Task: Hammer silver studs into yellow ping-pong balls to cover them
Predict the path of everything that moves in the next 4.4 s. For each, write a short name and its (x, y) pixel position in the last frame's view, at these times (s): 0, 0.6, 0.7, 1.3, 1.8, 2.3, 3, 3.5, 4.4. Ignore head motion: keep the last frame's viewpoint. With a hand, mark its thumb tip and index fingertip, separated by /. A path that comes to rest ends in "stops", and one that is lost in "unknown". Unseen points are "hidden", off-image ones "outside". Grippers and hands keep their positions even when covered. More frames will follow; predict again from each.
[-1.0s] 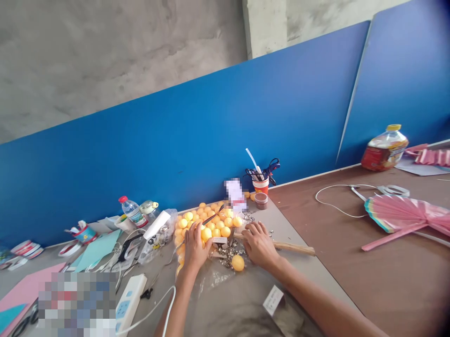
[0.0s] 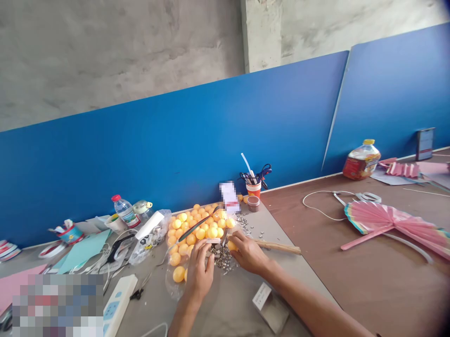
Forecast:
yellow ping-pong ball: (231, 245) (225, 256) (223, 254) (210, 252) (213, 252) (214, 252) (213, 252) (212, 250) (209, 252)
silver stud: hidden hidden hidden hidden hidden (235, 243) (225, 239) (216, 232) (213, 244)
left hand: (209, 253)/(212, 245) (223, 257)/(221, 247) (222, 256)/(221, 248) (211, 254)/(209, 245) (215, 253)/(212, 248) (215, 255)/(214, 244) (214, 254)/(212, 243) (214, 251)/(212, 242) (210, 252)/(207, 245)
right hand: (234, 250)/(227, 241) (231, 265)/(218, 250) (231, 265)/(218, 249) (235, 251)/(230, 254) (236, 252)/(235, 257) (239, 244)/(235, 246) (221, 238)/(228, 242) (215, 230)/(219, 234) (211, 244)/(213, 245)

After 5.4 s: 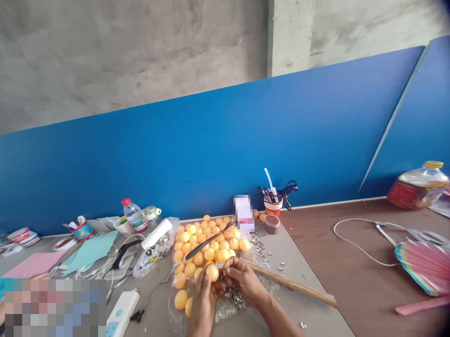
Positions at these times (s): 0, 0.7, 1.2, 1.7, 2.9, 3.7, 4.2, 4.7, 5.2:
left hand: (209, 271)/(215, 268) (215, 278)/(213, 266) stops
right hand: (224, 270)/(227, 270) (223, 270)/(226, 272) (223, 272)/(226, 273) (222, 278)/(224, 279) (218, 278)/(223, 282) (219, 278)/(223, 279) stops

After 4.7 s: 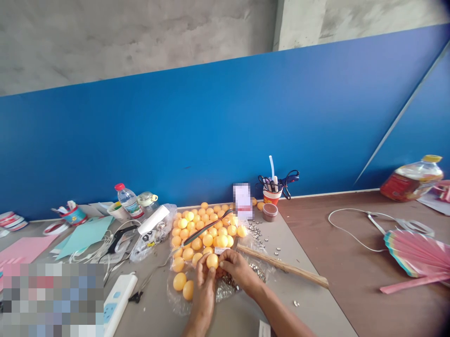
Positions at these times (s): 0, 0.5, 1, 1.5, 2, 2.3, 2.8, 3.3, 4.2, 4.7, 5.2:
silver stud: hidden hidden hidden hidden hidden hidden hidden (230, 253) (223, 258) (226, 256) (220, 259)
right hand: (218, 264)/(222, 265) (218, 265)/(222, 265) (218, 258)/(223, 261) (232, 257)/(228, 261) (235, 265)/(230, 266) (233, 259)/(230, 263) (233, 261)/(230, 266) (230, 255)/(233, 256) (224, 259)/(225, 258) (226, 254)/(229, 253) (222, 262)/(224, 260)

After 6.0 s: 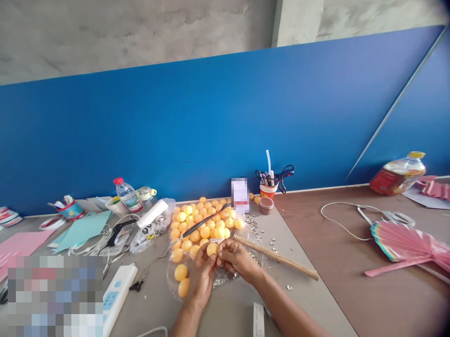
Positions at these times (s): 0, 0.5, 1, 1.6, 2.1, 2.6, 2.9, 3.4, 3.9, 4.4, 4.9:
silver stud: hidden hidden hidden hidden hidden hidden hidden (228, 247) (223, 250) (224, 246) (219, 250)
right hand: (216, 251)/(220, 254) (215, 253)/(220, 253) (215, 253)/(220, 253) (215, 254)/(220, 254) (215, 254)/(221, 254) (225, 253)/(226, 254) (236, 260)/(229, 260) (233, 251)/(232, 249) (228, 254)/(228, 255) (224, 247)/(228, 248) (217, 252)/(220, 253)

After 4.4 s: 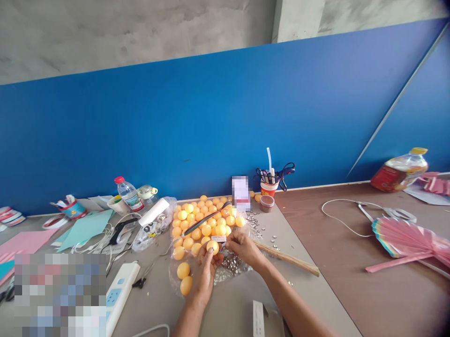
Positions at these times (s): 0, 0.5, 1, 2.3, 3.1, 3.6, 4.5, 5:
silver stud: (225, 243) (220, 247) (219, 249) (219, 251) (218, 253) (218, 251) hidden hidden
right hand: (226, 245)/(230, 246) (218, 250)/(222, 251) (218, 250)/(221, 252) (219, 253)/(223, 256) (218, 252)/(221, 253) (217, 250)/(223, 251) (230, 251)/(227, 256) (228, 263)/(226, 264)

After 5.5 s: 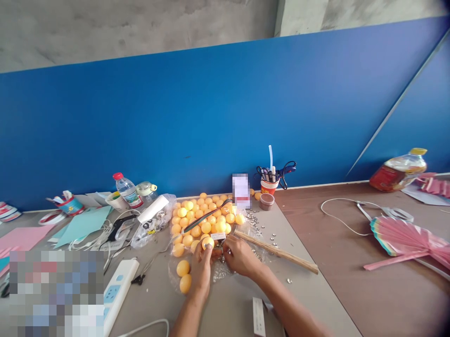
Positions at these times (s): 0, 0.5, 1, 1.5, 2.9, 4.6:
silver stud: hidden (227, 240) (222, 244) (219, 245) (219, 247) hidden
left hand: (210, 242)/(213, 240) (214, 243)/(214, 240) (215, 244)/(211, 236) (216, 246)/(214, 236) (217, 247)/(214, 238) unknown
right hand: (229, 253)/(226, 256) (224, 238)/(228, 241) (222, 247)/(224, 245) (219, 247)/(223, 249) (219, 248)/(222, 251) (234, 254)/(231, 256)

